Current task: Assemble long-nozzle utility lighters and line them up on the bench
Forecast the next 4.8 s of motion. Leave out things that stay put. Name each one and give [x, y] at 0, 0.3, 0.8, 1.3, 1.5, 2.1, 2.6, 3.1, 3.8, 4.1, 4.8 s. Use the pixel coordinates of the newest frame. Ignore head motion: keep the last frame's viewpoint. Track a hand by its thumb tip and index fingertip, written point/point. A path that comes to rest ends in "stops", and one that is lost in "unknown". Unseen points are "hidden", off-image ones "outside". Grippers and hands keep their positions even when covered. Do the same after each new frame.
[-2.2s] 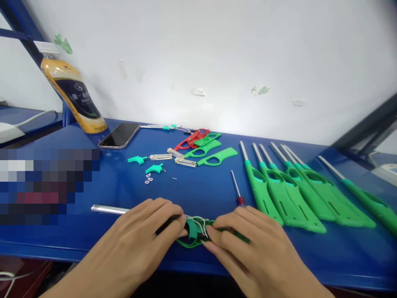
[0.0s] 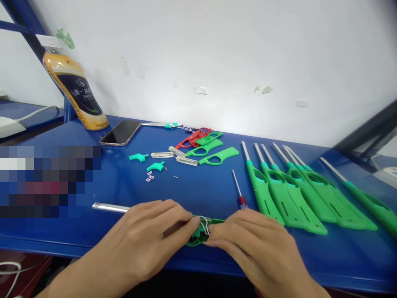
left hand: [192, 234]/[203, 230] [188, 233]/[201, 229] [177, 230]/[202, 223] [163, 215]/[177, 215] [159, 211]/[171, 219] [171, 222]/[190, 226] [174, 219]/[192, 219] [170, 219]/[188, 221] [167, 213]/[184, 211] [151, 180]/[152, 178] [150, 176]/[148, 182]
right hand: [217, 235]/[208, 243] [210, 240]/[212, 241] [213, 242]/[215, 241] [211, 247]/[201, 221] [212, 238]/[201, 223] [213, 239]/[201, 220] [214, 239]/[202, 228] [212, 239]/[202, 228] [214, 242]/[203, 216] [218, 217]/[205, 211] unknown

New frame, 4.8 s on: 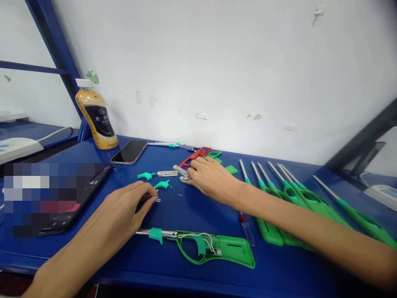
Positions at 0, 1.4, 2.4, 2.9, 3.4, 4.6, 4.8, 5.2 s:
green long-nozzle lighter body: [192, 243] [192, 243] [192, 243] [192, 243] [200, 246] [203, 247] [202, 245] [203, 243]
clear lighter fuel tank: hidden [208, 239] [209, 248] [207, 258] [241, 223] [235, 244] [241, 226] [230, 230]
small white valve lever: hidden [197, 237] [199, 248] [200, 264] [235, 224] [223, 251] [228, 227] [217, 231]
left hand: [159, 194]/[156, 200] [189, 229]/[203, 242] [189, 240]/[189, 255] [203, 247]/[162, 280] [189, 234]/[207, 235] [200, 227]/[209, 239] [200, 222]/[211, 231] [208, 231]/[213, 236]

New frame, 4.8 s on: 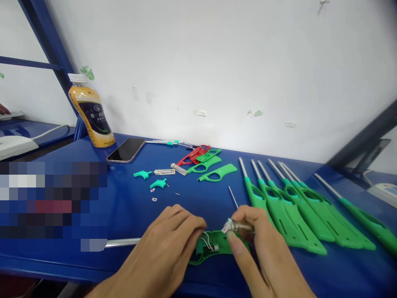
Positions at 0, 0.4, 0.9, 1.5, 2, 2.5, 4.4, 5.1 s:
clear lighter fuel tank: [239, 228] [227, 232] [226, 232] [222, 235] [222, 234] [221, 238] [223, 242] [223, 242]
small white valve lever: [226, 228] [214, 231] [213, 232] [211, 233] [212, 233] [211, 236] hidden hidden
left hand: [197, 223]/[208, 232] [204, 232]/[210, 237] [201, 234]/[208, 242] [196, 237]/[208, 242] [197, 232]/[207, 242] [197, 237]/[208, 243] [183, 261]/[195, 235] unknown
right hand: [231, 232]/[229, 219] [223, 229]/[223, 238] [223, 228]/[222, 239] [217, 236]/[216, 242] [220, 234]/[218, 240] [218, 239]/[217, 244] [219, 239]/[215, 246] [219, 237]/[220, 249]

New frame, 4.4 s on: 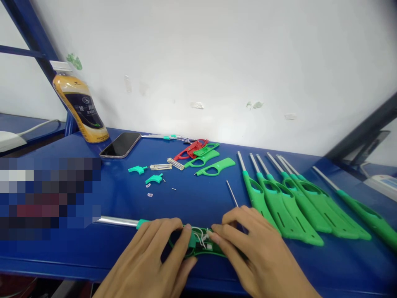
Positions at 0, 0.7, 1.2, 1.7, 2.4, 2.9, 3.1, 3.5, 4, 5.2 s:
right hand: [216, 233]/[212, 240] [216, 232]/[217, 243] [214, 232]/[211, 240] [222, 223]/[216, 233] [230, 213]/[222, 206] [235, 230]/[213, 212] [231, 225]/[212, 214] [235, 224]/[220, 215] [199, 271]/[190, 235] [203, 252]/[190, 238]

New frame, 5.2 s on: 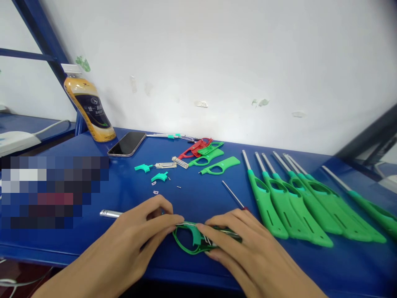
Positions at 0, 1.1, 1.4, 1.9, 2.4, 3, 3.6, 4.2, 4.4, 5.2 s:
green lighter casing half: [222, 166] [222, 166] [222, 166] [222, 166] [222, 166] [222, 166] [233, 172] [233, 190] [228, 199] [208, 239]
left hand: [168, 221]/[188, 220] [162, 225]/[184, 229] [170, 225]/[188, 220] [178, 236]/[187, 225] [175, 238]/[188, 224] [184, 233]/[190, 227] [182, 231]/[192, 221] [155, 213]/[169, 200] [152, 212]/[167, 199] [163, 220]/[181, 222]
right hand: [208, 249]/[195, 234] [210, 249]/[202, 236] [210, 249]/[203, 235] [211, 249]/[203, 236] [207, 254]/[201, 234] [233, 168]/[222, 160] [234, 179]/[228, 168] [243, 199]/[228, 183] unknown

